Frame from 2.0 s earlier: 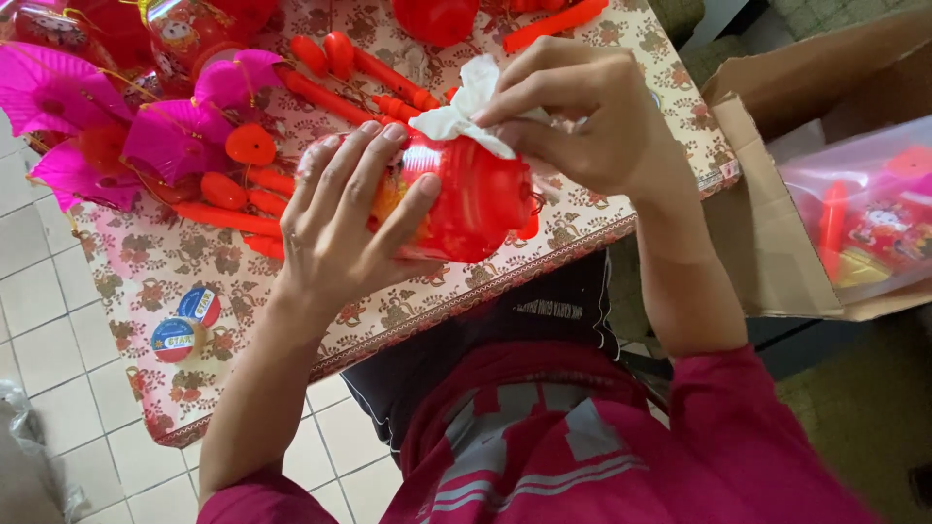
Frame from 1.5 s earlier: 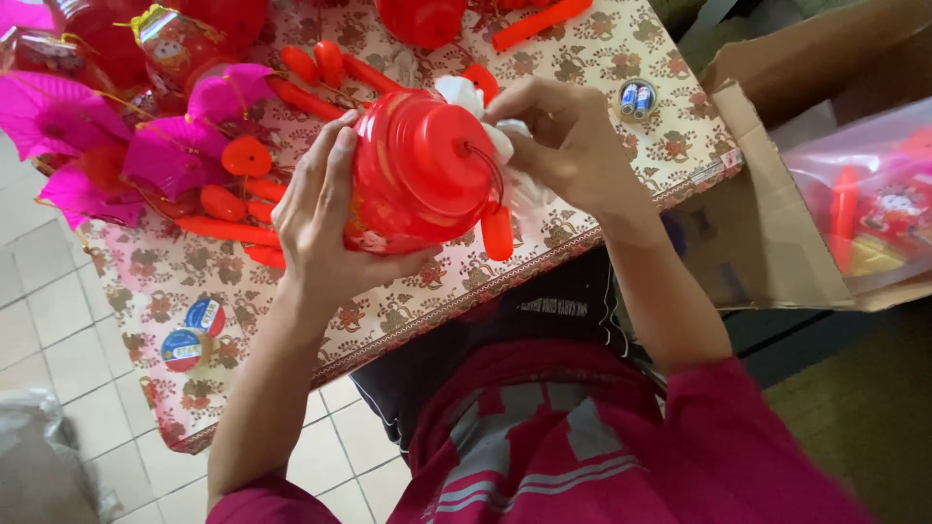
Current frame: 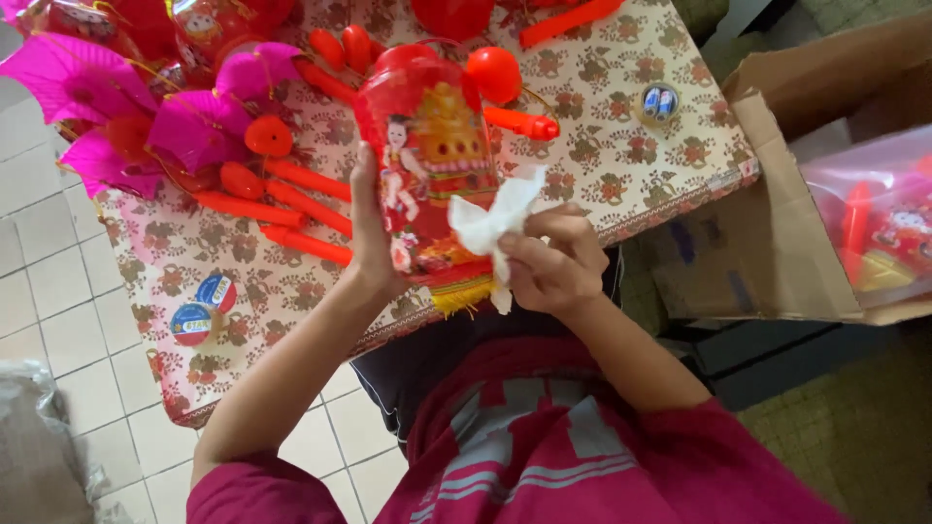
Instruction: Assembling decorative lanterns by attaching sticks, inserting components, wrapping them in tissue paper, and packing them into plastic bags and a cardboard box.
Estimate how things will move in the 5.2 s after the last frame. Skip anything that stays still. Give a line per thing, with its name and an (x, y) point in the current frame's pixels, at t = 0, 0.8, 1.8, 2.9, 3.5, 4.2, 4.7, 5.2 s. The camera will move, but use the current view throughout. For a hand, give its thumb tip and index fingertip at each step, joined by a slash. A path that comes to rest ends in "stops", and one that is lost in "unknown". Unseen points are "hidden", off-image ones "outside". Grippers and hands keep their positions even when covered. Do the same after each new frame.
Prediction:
large red lantern with yellow tassel and handle: (430, 167) (419, 164) (391, 152) (401, 137) (394, 135) (408, 139) (370, 149) (342, 138)
crumpled white tissue: (495, 221) (523, 225) (479, 235) (480, 248) (510, 159) (492, 174) (514, 150) (507, 182)
left hand: (357, 134)/(445, 134) (340, 149)/(426, 118) (332, 157)/(398, 135) (370, 161)/(372, 128) (382, 157)/(329, 119) (430, 185)/(352, 106) (394, 176)/(385, 119) (394, 153)/(395, 106)
right hand: (507, 250)/(497, 244) (526, 254)/(526, 239) (481, 247)/(491, 261) (489, 224)/(483, 237) (520, 172)/(514, 168) (485, 215)/(494, 134) (527, 149)/(511, 117) (495, 176)/(500, 124)

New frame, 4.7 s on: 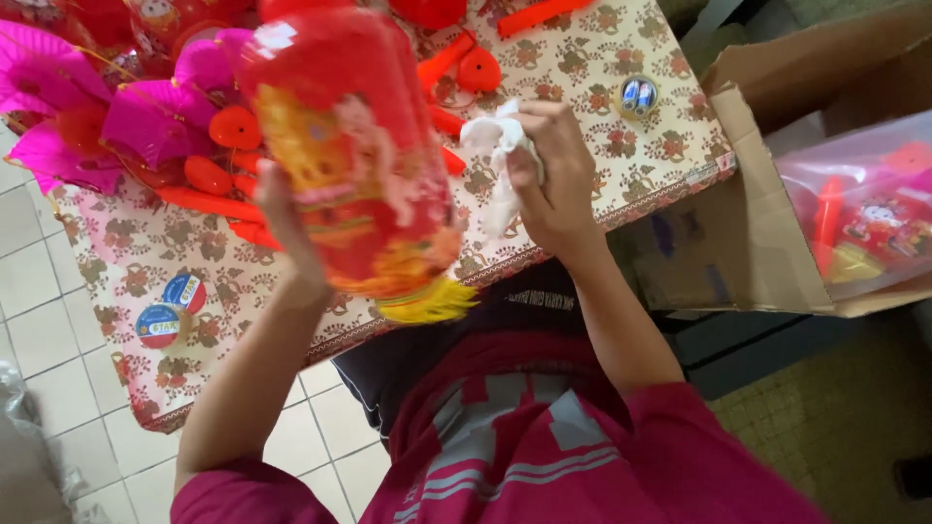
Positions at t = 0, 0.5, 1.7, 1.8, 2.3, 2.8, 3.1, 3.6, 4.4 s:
large red lantern with yellow tassel and handle: (349, 153) (319, 142) (560, 112) (653, 74) outside (862, 80) (828, 99) (818, 105) (810, 117)
crumpled white tissue: (498, 153) (490, 185) hidden hidden (509, 221) stops
small lantern in clear plastic bag: (868, 211) (868, 211) (868, 211) (868, 211) (868, 211) (868, 211) (868, 211) (873, 219) (893, 229)
left hand: (374, 181)/(365, 122) (374, 158)/(375, 109) (514, 163)/(488, 67) (600, 127)/(580, 48) (930, 72)/outside (788, 156)/(820, 106) (782, 156)/(834, 100) (758, 166)/(829, 128) (753, 189)/(825, 142)
right hand: (510, 154)/(494, 120) (478, 181)/(484, 127) (618, 167)/(635, 46) (720, 131)/(737, 13) outside (875, 153)/(912, 115) (873, 153)/(877, 118) (832, 169)/(824, 139) (839, 221)/(894, 141)

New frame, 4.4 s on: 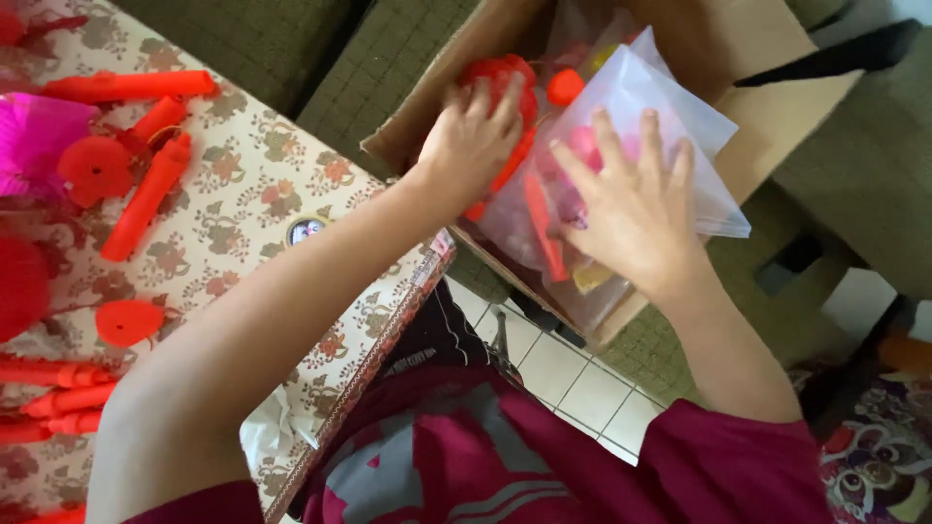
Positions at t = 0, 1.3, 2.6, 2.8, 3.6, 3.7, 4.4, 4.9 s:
large red lantern with yellow tassel and handle: (488, 116) (497, 161) stops
small lantern in clear plastic bag: (612, 196) (620, 35) (575, 38) (557, 37) (557, 37) hidden hidden hidden
small lantern in clear plastic bag: hidden (616, 178) (620, 167) (637, 164) (631, 114) (632, 94) (599, 55) (622, 137)
left hand: (490, 192)/(526, 113) (555, 15)/outside (571, 47)/(596, 13) (529, 150)/(568, 84) (524, 116)/(520, 84) (548, 65)/(530, 30) (519, 123)/(584, 61) (444, 222)/(461, 158)
right hand: (550, 241)/(560, 133) (680, 58)/outside (612, 172)/(637, 99) (612, 204)/(640, 111) (636, 149)/(680, 50) (638, 119)/(701, 15) (584, 91)/(612, 24) (498, 235)/(499, 189)

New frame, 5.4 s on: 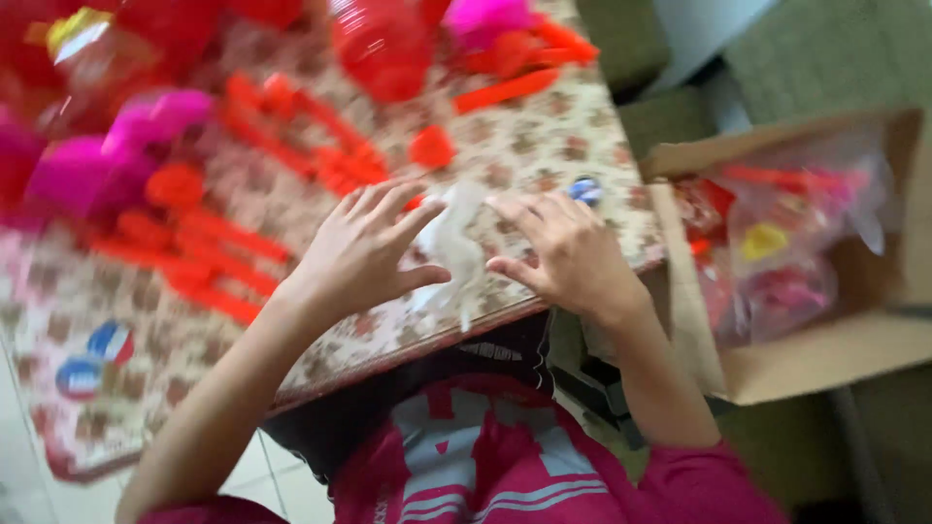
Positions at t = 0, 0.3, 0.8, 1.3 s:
crumpled white tissue: (454, 255) (429, 235) (401, 245) (397, 212)
left hand: (445, 275)/(437, 205) (392, 278)/(385, 232) (355, 296)/(357, 277) (305, 279)/(303, 288)
right hand: (488, 269)/(493, 207) (422, 261)/(414, 222) (321, 239)/(314, 209) (316, 251)/(331, 240)

